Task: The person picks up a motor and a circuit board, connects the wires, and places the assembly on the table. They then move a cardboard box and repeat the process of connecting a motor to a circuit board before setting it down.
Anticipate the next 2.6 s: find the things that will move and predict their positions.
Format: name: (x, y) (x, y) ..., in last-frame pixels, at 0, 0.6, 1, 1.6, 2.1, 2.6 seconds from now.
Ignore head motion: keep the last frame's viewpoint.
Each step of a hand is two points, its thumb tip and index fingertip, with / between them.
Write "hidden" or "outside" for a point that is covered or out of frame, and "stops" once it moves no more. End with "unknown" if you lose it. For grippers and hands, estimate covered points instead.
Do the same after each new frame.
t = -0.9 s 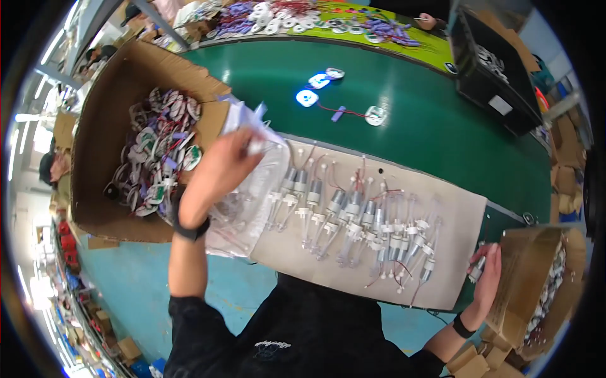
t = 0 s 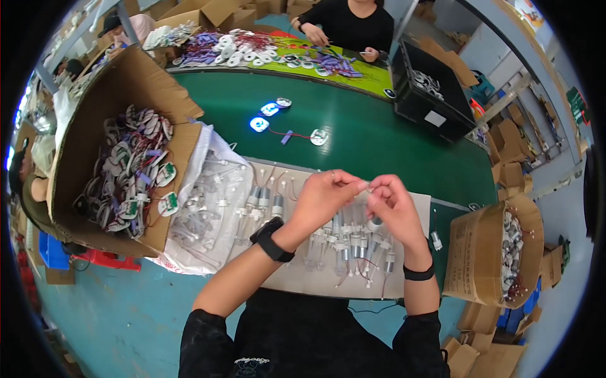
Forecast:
small grey motor with wire lead: (375, 223) (399, 169) (400, 179) (411, 222) (416, 253) (412, 246)
round circuit board with blue LED and battery: (276, 106) (276, 106) (270, 110) (363, 132) (354, 145) (354, 145)
left hand: (361, 187)/(359, 185) (267, 98)/(262, 96) (278, 108)/(275, 101) (359, 117)/(359, 116) (276, 184)/(274, 172) (225, 200)/(220, 195)
right hand: (367, 197)/(365, 195) (389, 148)/(385, 145) (391, 157)/(389, 155) (408, 239)/(408, 234) (417, 231)/(415, 229) (421, 223)/(419, 223)

